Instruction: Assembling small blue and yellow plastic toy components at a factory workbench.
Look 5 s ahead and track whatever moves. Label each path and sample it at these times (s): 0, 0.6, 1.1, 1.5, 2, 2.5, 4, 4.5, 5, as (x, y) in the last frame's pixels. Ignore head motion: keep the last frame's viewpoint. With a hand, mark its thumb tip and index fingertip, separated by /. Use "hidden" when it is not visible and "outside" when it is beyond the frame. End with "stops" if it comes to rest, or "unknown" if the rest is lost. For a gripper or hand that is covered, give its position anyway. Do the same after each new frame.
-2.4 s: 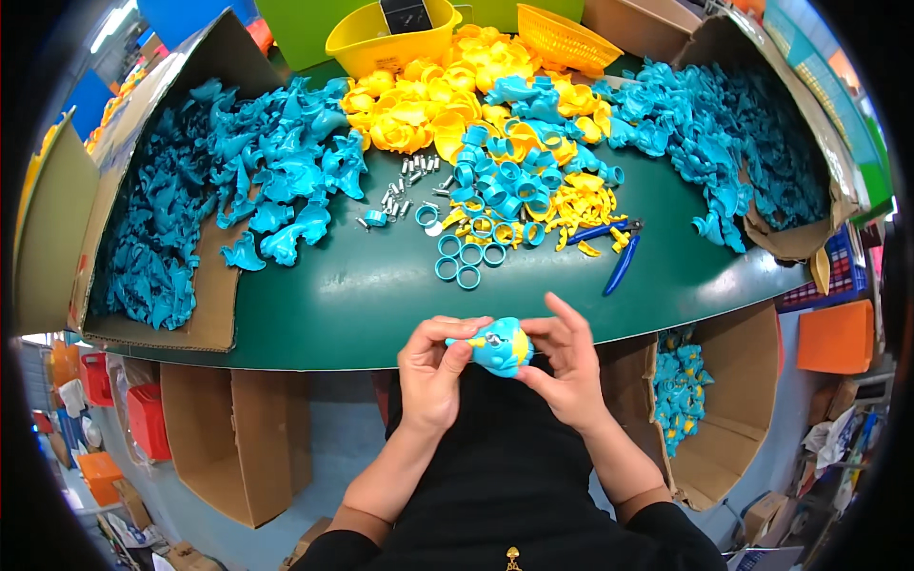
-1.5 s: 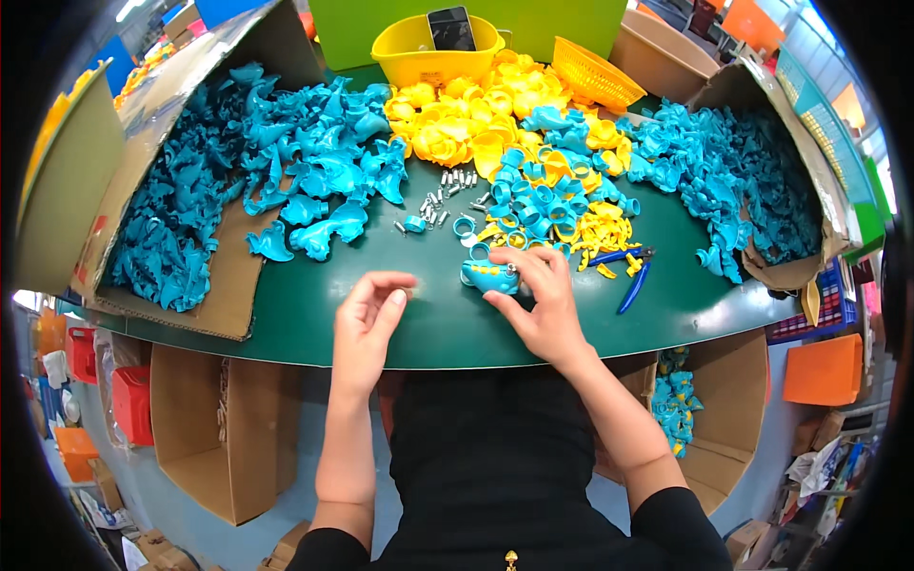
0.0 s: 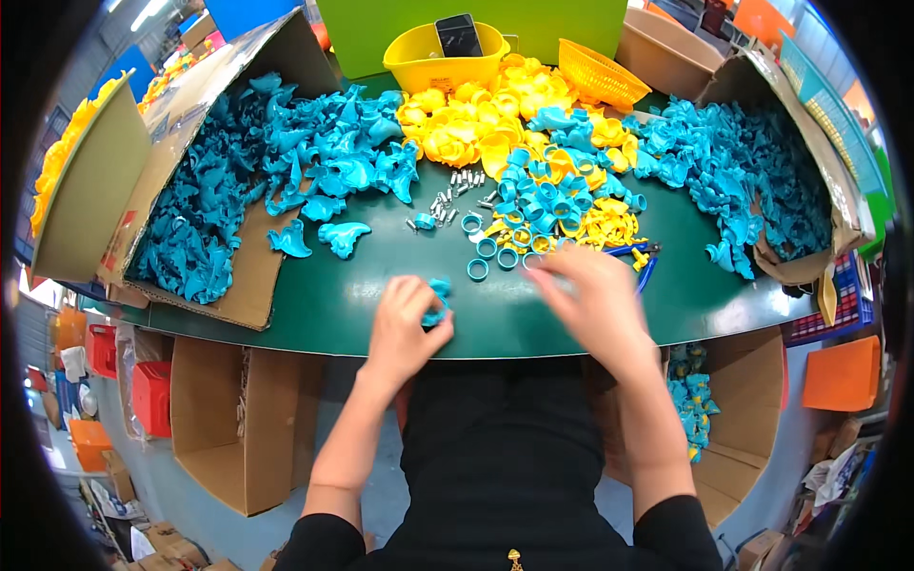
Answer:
blue toy half shell: (436, 303) (491, 334) (507, 337) (495, 334) (536, 328) (528, 327) (512, 320) (503, 318) (503, 320)
small metal pin: hidden hidden (529, 340) (516, 337) (533, 306) (535, 308) (546, 331) hidden hidden
small yellow toothed strip: hidden hidden hidden hidden (551, 320) (536, 326) (528, 345) (526, 350) (523, 350)
curved yellow toy panel: hidden hidden hidden hidden hidden hidden (528, 281) (513, 311) (513, 311)
left hand: (437, 308)/(422, 302) (492, 369)/(495, 344) (499, 359)/(501, 349) (500, 359)/(499, 343) (527, 353)/(534, 343) (523, 350)/(533, 340) (506, 356)/(514, 334) stops
right hand: (567, 278)/(574, 284) (486, 249)/(496, 241) (533, 342)/(533, 340) (527, 337)/(532, 329) (565, 320)/(571, 315) (547, 334)/(549, 326) (535, 274)/(526, 254) (523, 313)/(532, 309) (527, 315)/(539, 312)

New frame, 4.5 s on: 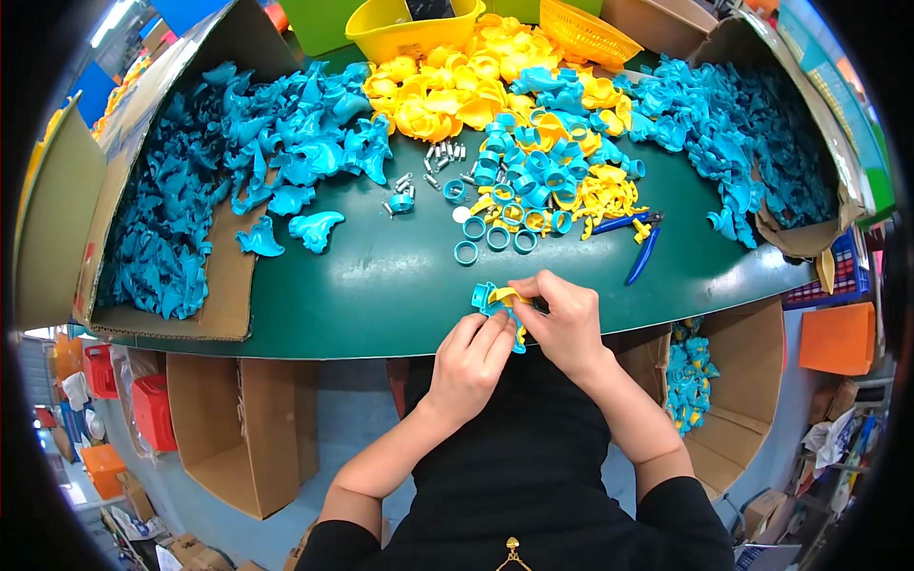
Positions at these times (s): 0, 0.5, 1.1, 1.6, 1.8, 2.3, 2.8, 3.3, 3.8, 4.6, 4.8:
blue toy half shell: (494, 305) (493, 307) (492, 306) (496, 305) (495, 305) (523, 381) (562, 348) (551, 321) (544, 332) (543, 320) (541, 314)
small metal pin: hidden hidden hidden hidden hidden (534, 340) (541, 318) (530, 339) (538, 351) (501, 325) (508, 321)
small yellow toothed strip: (521, 335) (518, 336) (518, 335) (521, 335) (522, 333) (545, 369) (564, 325) (541, 312) (546, 323) (509, 327) (499, 328)
curved yellow toy panel: (504, 295) (504, 295) (502, 294) (503, 293) (507, 298) (503, 358) (538, 356) (553, 349) (546, 366) (541, 343) (547, 331)
blue toy half shell: (725, 224) (725, 224) (725, 224) (725, 224) (725, 224) (725, 224) (698, 246) (604, 314) (574, 337) (552, 360) (546, 350)
left hand: (503, 341)/(508, 321) (500, 341)/(507, 323) (497, 342)/(506, 324) (502, 340)/(509, 320) (499, 340)/(508, 322) (474, 338)/(543, 368) (533, 355)/(563, 316) (551, 368)/(537, 279) (551, 377)/(543, 286) (496, 333)/(520, 302) (505, 346)/(510, 305)
right hand: (516, 297)/(525, 292) (519, 298)/(533, 295) (517, 301)/(530, 300) (521, 301)/(529, 300) (524, 310)/(523, 291) (577, 318)/(562, 299) (692, 258)/(703, 234) (599, 340)/(615, 282) (561, 370)/(574, 306) (543, 374)/(570, 331) (547, 366)/(565, 317)

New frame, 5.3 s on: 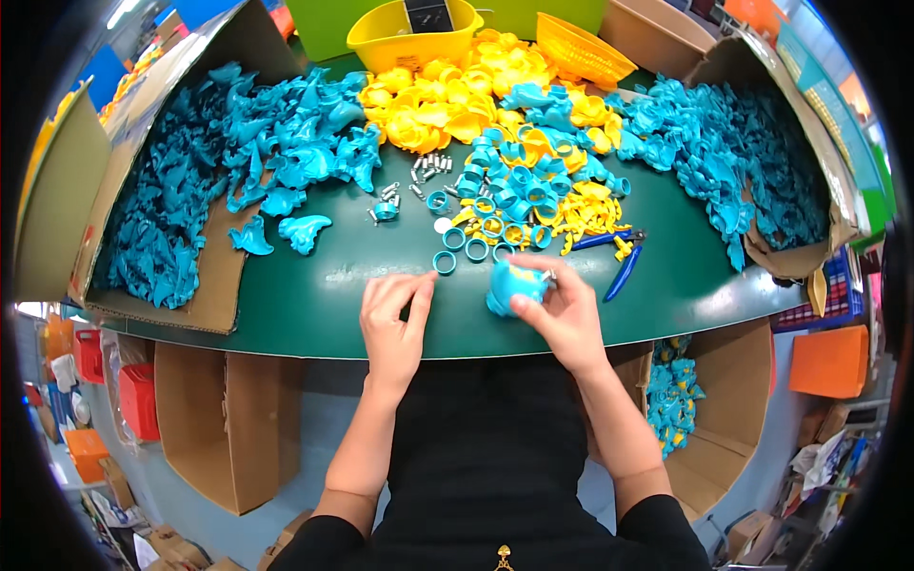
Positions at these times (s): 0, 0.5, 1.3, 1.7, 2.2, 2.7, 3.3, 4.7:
blue toy half shell: (517, 287) (431, 247) (544, 335) hidden hidden hidden hidden hidden
small yellow toothed strip: (446, 288) (425, 244) hidden hidden hidden hidden hidden hidden
blue toy half shell: (507, 294) (429, 258) (533, 343) hidden hidden hidden hidden hidden
blue toy half shell: (303, 231) (303, 231) (298, 230) (333, 239) (445, 287) (439, 286) (466, 315) (462, 315)
small yellow toothed strip: hidden hidden hidden hidden (563, 257) (531, 284) (530, 278) (483, 321)
left hand: (431, 292)/(436, 282) (401, 290)/(389, 264) (352, 255)/(342, 239) (331, 252)/(328, 221) (421, 283)/(417, 260) (444, 328)/(443, 293) (471, 345)/(472, 310) (476, 347)/(470, 329)
right hand: (505, 303)/(506, 263) (428, 270)/(430, 229) (553, 329)/(537, 318) (697, 347)/(696, 344) (572, 252)/(568, 244) (561, 280)/(547, 262) (537, 289)/(547, 284) (470, 174)/(473, 168)

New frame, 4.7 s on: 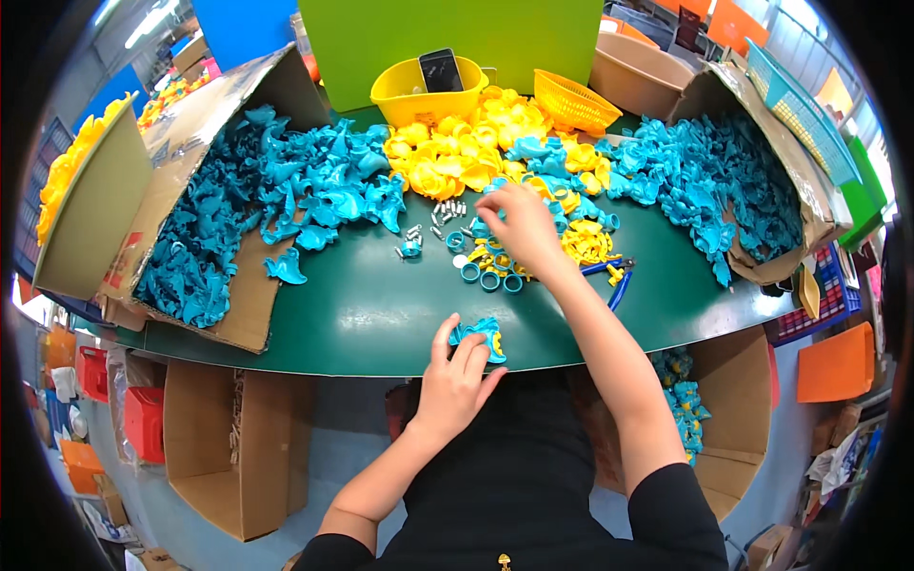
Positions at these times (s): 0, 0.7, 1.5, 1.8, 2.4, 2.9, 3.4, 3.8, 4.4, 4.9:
blue toy half shell: (478, 337) (480, 338) (482, 339) (483, 338) (477, 338) (489, 344) (483, 338) (482, 336) (494, 417) (516, 402)
small yellow toothed strip: (497, 343) (498, 343) (501, 347) (502, 346) (495, 345) (501, 365) (502, 366) (499, 365) (516, 418) (522, 380)
small metal pin: hidden hidden (510, 323) (506, 331) (499, 328) (518, 353) hidden hidden hidden (496, 371)
curved yellow toy panel: hidden hidden hidden hidden hidden (592, 230) (494, 329) (492, 329) (487, 394) (493, 403)
left hand: (491, 366)/(486, 349) (498, 362)/(486, 351) (496, 368)/(487, 355) (497, 367)/(488, 355) (492, 364)/(478, 353) (484, 368)/(490, 356) (488, 369)/(493, 355) (487, 367)/(492, 353) (461, 367)/(514, 387) (478, 384)/(514, 367)
right hand: (483, 217)/(486, 212) (479, 238)/(482, 234) (510, 323)/(509, 322) (507, 330)/(510, 328) (505, 316)/(511, 321) (591, 238)/(598, 222) (516, 328)/(509, 317) (507, 333)/(508, 331) (518, 383)/(509, 367) (672, 235)/(675, 221)

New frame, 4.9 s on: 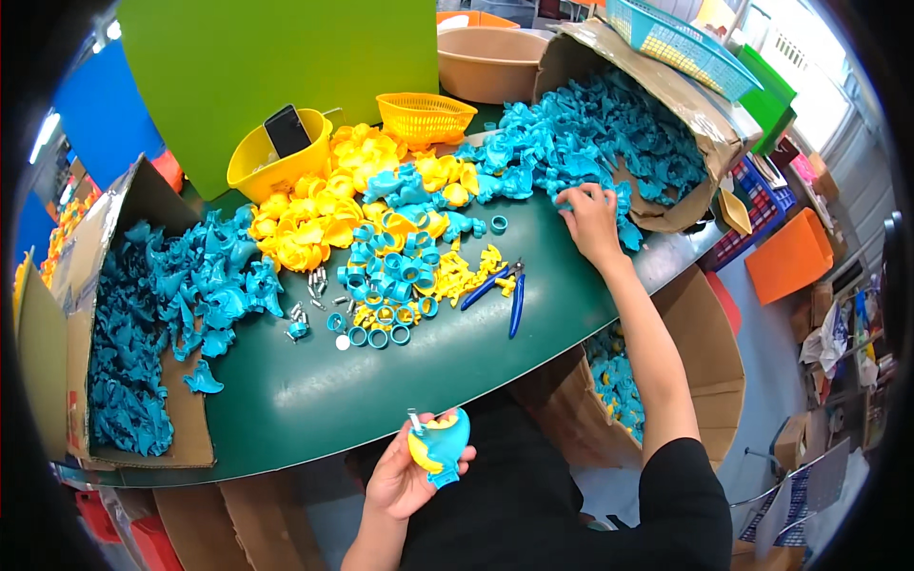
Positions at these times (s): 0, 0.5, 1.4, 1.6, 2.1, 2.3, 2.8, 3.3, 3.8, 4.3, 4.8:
blue toy half shell: (446, 444) (411, 426) (405, 413) (407, 415) (411, 421) (411, 419) (394, 403) (386, 394) (393, 402) (395, 412) (401, 406)
small yellow toothed strip: (443, 421) (393, 410) (407, 407) (410, 409) (414, 413) (415, 410) hidden hidden hidden hidden (386, 428)
small metal pin: (414, 421) (372, 423) (411, 428) (416, 430) (422, 433) (421, 430) (367, 419) (370, 400) (373, 395) (384, 408) (397, 422)
curved yellow toy panel: (423, 453) (402, 444) (428, 435) (431, 438) (435, 443) (435, 442) (402, 421) (403, 414) (402, 416) (402, 429) (423, 413)
blue toy half shell: (574, 198) (451, 356) (427, 404) (430, 405) (432, 412) (432, 411) (417, 432) (401, 394) (403, 398) (417, 437) (414, 429)
left hand: (401, 440)/(431, 411) (372, 444)/(400, 387) (422, 445)/(391, 381) (425, 450)/(395, 383) (428, 452)/(400, 384) (426, 445)/(400, 381) (375, 434)/(379, 394) (385, 420)/(374, 386) (404, 415)/(383, 379) (384, 427)/(382, 409) (404, 438)/(392, 405)
right hand: (563, 212)/(561, 197) (479, 373)/(466, 337) (427, 424)/(413, 389) (428, 423)/(420, 384) (428, 431)/(419, 392) (423, 429)/(416, 390) (423, 442)/(415, 395) (421, 407)/(410, 386) (421, 412)/(403, 387) (422, 446)/(414, 406) (427, 444)/(418, 397)

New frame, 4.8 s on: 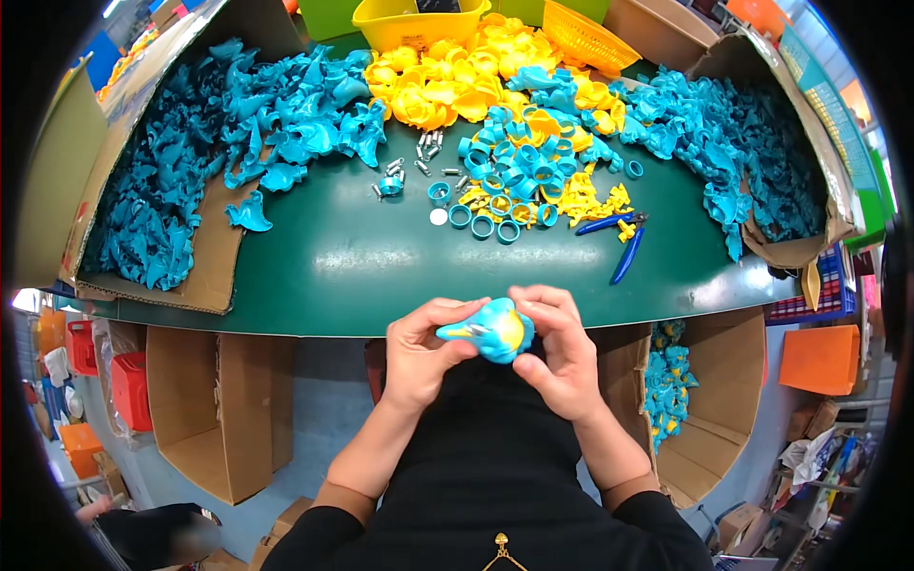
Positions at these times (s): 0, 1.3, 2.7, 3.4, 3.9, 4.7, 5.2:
blue toy half shell: (488, 314) (467, 206) hidden hidden hidden hidden hidden
small yellow toothed strip: (460, 333) (462, 203) hidden hidden hidden hidden hidden
small metal pin: (476, 330) (458, 181) hidden hidden hidden hidden hidden
blue toy half shell: (493, 344) (469, 218) hidden hidden hidden hidden hidden
blue toy half shell: hidden hidden (435, 273) (478, 300) (473, 299) (460, 294) (457, 302)
small yellow toothed strip: hidden hidden hidden (516, 277) (486, 295) (480, 297) (479, 309)
small metal pin: hidden hidden hidden hidden hidden (458, 188) (506, 244)
left hand: (474, 350)/(475, 309) (459, 285)/(462, 275) (437, 310)/(434, 285) (476, 329)/(476, 320) (479, 330)/(478, 320) (458, 330)/(459, 315) (473, 334)/(463, 321)
right hand: (504, 367)/(514, 311) (471, 234)/(486, 194) (477, 190)/(480, 185) (527, 290)/(525, 280) (497, 303)/(500, 301) (470, 194)/(461, 184) (506, 254)/(502, 239)

